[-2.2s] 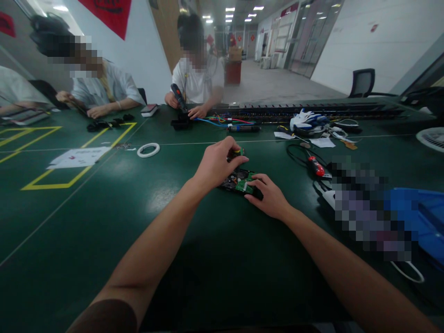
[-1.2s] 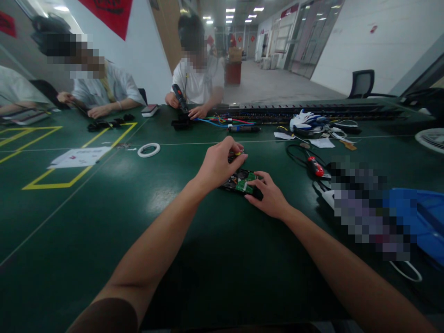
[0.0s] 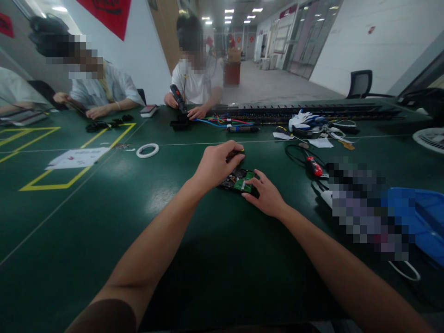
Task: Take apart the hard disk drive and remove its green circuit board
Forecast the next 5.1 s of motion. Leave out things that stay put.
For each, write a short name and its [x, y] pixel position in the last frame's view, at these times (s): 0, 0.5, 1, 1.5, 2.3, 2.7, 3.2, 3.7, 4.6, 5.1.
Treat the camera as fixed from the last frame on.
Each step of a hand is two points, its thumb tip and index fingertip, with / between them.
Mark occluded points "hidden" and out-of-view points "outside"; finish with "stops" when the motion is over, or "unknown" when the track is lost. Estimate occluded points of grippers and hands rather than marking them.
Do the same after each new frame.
left hand: [241, 156]/[244, 150] [243, 157]/[238, 152] [239, 156]/[244, 150] [241, 154]/[240, 153] [239, 153]/[241, 151] [244, 154]/[238, 153] [238, 153]/[240, 148] [234, 150]/[244, 147] [240, 157]/[248, 150] [237, 155]/[247, 149]

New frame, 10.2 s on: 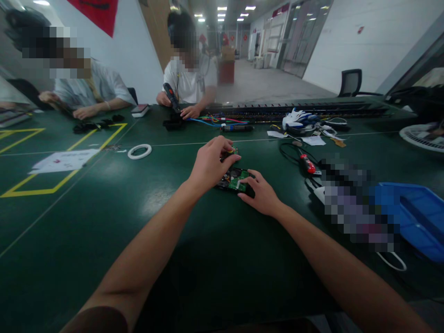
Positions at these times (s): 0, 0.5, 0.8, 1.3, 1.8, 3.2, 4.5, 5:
left hand: [237, 156]/[232, 150] [234, 154]/[233, 150] [230, 152]/[236, 148] [233, 156]/[236, 148] [235, 154]/[236, 148] [237, 154]/[237, 152] [230, 151]/[235, 150] [232, 153]/[237, 150]

